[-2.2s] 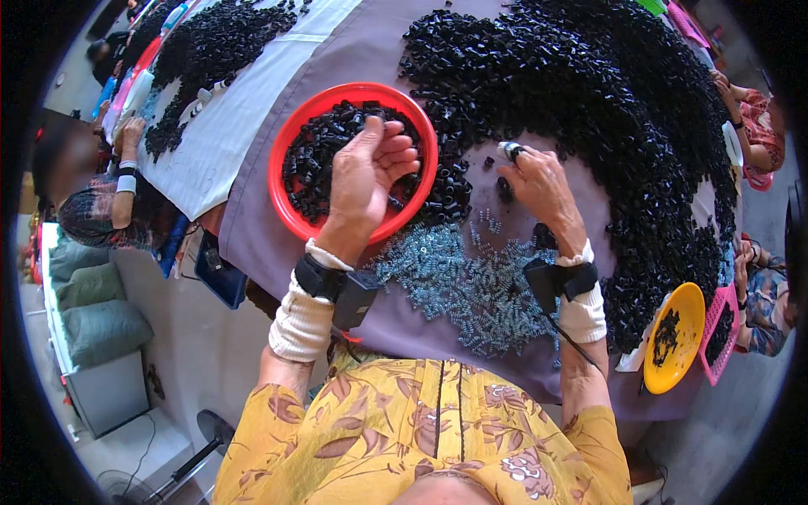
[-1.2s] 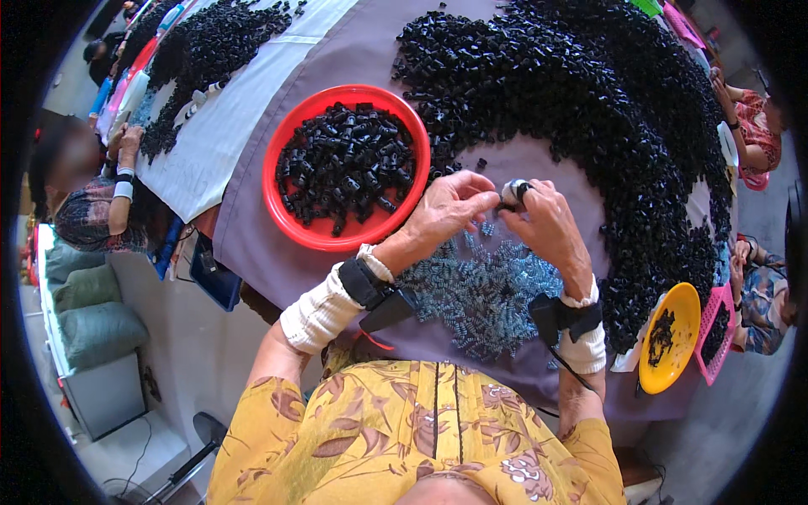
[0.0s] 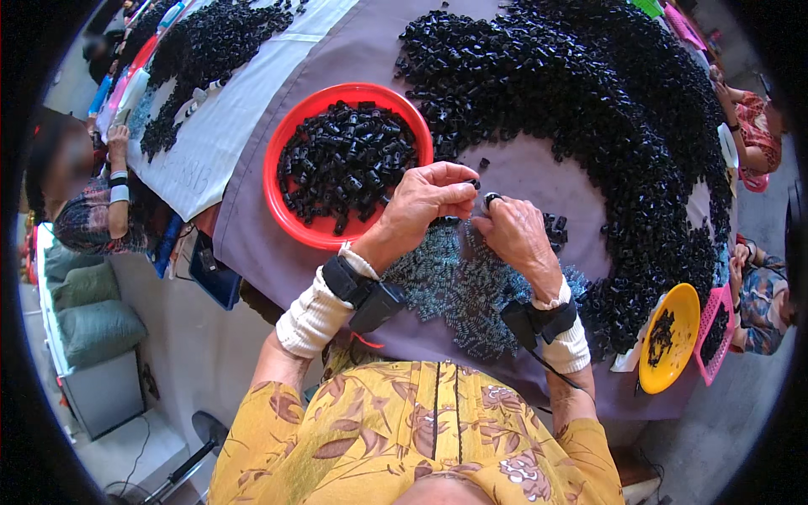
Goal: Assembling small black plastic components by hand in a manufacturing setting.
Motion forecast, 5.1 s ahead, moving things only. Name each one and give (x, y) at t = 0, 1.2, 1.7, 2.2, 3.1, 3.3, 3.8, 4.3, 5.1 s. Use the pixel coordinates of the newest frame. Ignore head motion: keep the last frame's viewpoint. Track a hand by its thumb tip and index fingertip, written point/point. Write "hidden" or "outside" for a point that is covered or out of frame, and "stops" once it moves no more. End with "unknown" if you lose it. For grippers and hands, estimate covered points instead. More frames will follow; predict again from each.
small black plastic piece: (475, 184) (506, 196) (503, 200) (499, 209) (480, 189) (473, 183) (472, 177) (490, 180) (503, 184)
small black plastic piece: (484, 164) (484, 164) (484, 164) (484, 164) (484, 164) (486, 164) (495, 186) hidden hidden
left hand: (467, 185)/(472, 177) (496, 198)/(504, 189) (499, 204)/(506, 194) (499, 217)/(505, 204) (481, 200)/(487, 189) (473, 195)/(477, 183) (472, 185)/(475, 175) (492, 186)/(494, 175) (503, 193)/(507, 183)
right hand: (486, 217)/(494, 218) (520, 190)/(519, 184) (514, 195)/(513, 189) (508, 205)/(511, 200) (507, 175)/(514, 167) (491, 170)/(500, 160) (495, 192)/(503, 185) (505, 197)/(507, 191) (517, 202)/(519, 191)

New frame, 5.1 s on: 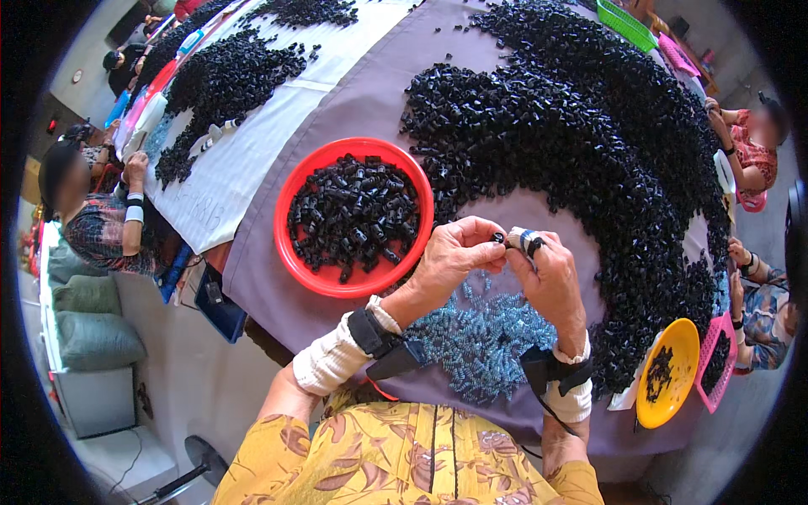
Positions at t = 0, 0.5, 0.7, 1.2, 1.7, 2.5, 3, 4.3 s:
small black plastic piece: hidden (526, 228) (514, 231) (508, 237) (506, 233) (507, 238) hidden hidden
left hand: (497, 246)/(502, 236) (506, 243)/(509, 231) (506, 245)/(510, 231) (502, 245)/(507, 231) (501, 241)/(507, 228) (495, 246)/(503, 233) (504, 235)/(509, 229) (419, 200)/(437, 207)
right hand: (510, 254)/(513, 244) (528, 238)/(535, 225) (516, 241)/(525, 227) (514, 243)/(519, 231) (514, 239)/(522, 232) (517, 246)/(518, 239) (499, 244)/(517, 236) (513, 237)/(527, 235)

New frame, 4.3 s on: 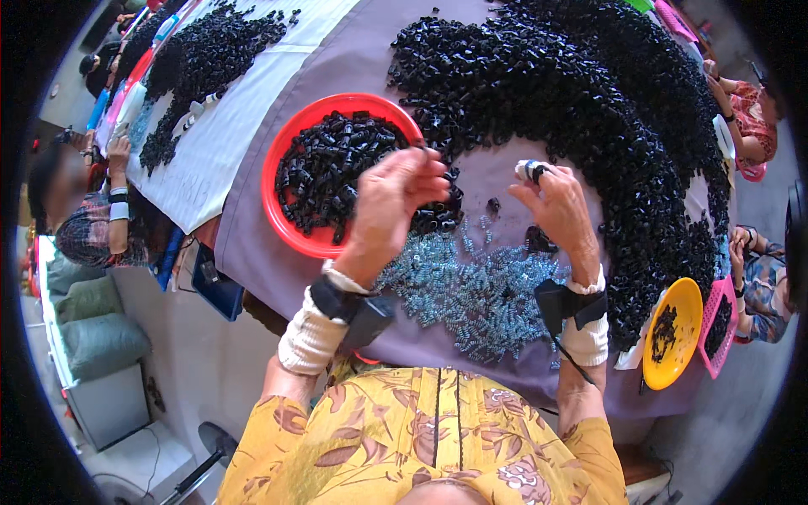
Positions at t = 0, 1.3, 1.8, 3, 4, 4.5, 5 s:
small black plastic piece: (494, 206) (474, 194) (479, 198) (456, 198) (446, 189) (435, 183) (449, 182)
left hand: (413, 151)/(432, 159) (464, 179)/(471, 187) (471, 190)/(477, 191) (446, 188)/(454, 185) (434, 188)/(445, 183) (422, 180)/(433, 174) (434, 178)/(448, 173)
right hand: (513, 189)/(527, 187) (494, 219)/(500, 217) (506, 205)/(514, 206) (475, 205)/(476, 206) (485, 166)/(495, 148) (484, 200)/(491, 187) (524, 189)/(530, 185)

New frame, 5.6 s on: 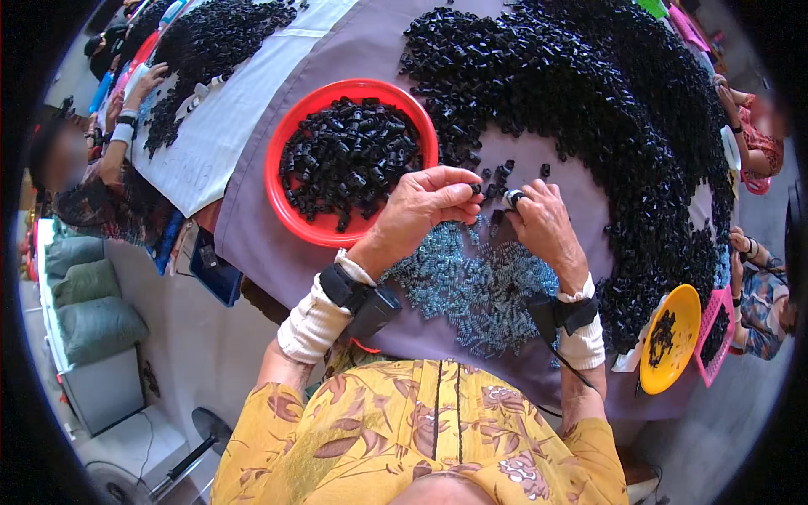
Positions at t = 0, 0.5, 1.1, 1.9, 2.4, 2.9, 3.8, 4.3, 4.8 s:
small black plastic piece: (476, 189) (510, 188) (513, 191) (503, 199) (502, 193) (504, 194) (513, 199) stops
small black plastic piece: (497, 216) (529, 187) (523, 190) (511, 199) (513, 193) (513, 194) hidden hidden hidden
left hand: (462, 186)/(474, 179) (495, 183)/(507, 181) (502, 191)/(511, 186) (498, 201)/(505, 194) (492, 197)/(500, 187) (498, 196)/(505, 188) (502, 190)/(510, 207) (506, 190)/(514, 206) (497, 180)/(505, 201)
right hand: (512, 214)/(520, 213) (522, 197)/(535, 182) (518, 198)/(530, 189) (516, 210)/(518, 208) (512, 204)/(512, 200) (512, 204)/(514, 201) (502, 204)/(522, 201) (501, 203)/(521, 205) (505, 203)/(524, 209)

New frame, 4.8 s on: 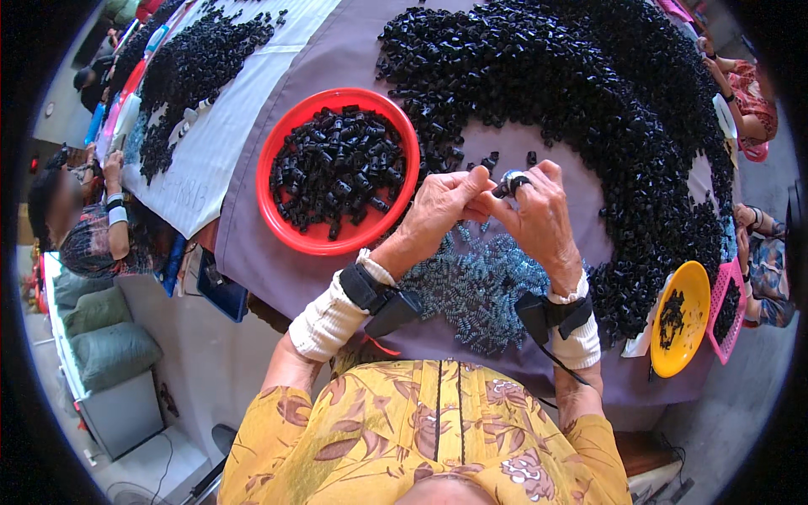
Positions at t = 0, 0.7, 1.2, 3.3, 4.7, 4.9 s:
small black plastic piece: hidden (485, 211) (485, 211) (501, 191) (487, 166) (496, 164)
left hand: (480, 173)/(492, 193) (314, 134)/(344, 140) (464, 156)/(471, 159) (490, 186)/(498, 187) (469, 161)/(485, 162) (477, 159)/(494, 159)
right hand: (492, 196)/(511, 199) (545, 184)/(555, 182) (527, 166)/(532, 161) (513, 198)/(513, 186) (498, 199)/(502, 185) (485, 198)/(492, 190)

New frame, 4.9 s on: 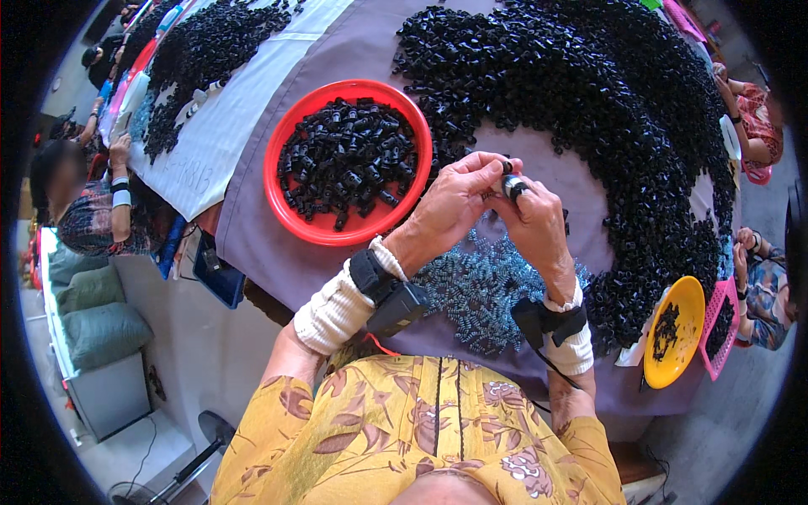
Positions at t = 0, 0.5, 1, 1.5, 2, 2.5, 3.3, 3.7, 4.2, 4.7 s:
small black plastic piece: (506, 167) (505, 169) (507, 181) (496, 198) (490, 208) (489, 203) (486, 195) (487, 186) (485, 176) (501, 160)
small black plastic piece: hidden hidden hidden hidden hidden hidden hidden hidden (529, 165) (508, 175)
left hand: (489, 160)/(505, 161) (488, 161)/(504, 163) (492, 176)/(505, 177) (487, 194)/(494, 191) (494, 214)/(498, 207) (497, 215)/(500, 208) (478, 199)/(483, 194) (477, 189)/(482, 185) (475, 177)/(481, 173) (493, 163)/(499, 157)
right hand: (493, 200)/(501, 192) (514, 187)/(520, 179) (513, 187)/(517, 177) (503, 199)/(505, 189) (500, 209)/(500, 196) (500, 212)/(500, 193) (559, 147)/(570, 147) (570, 160)/(573, 163) (530, 170)/(538, 166) (506, 186)/(511, 168)

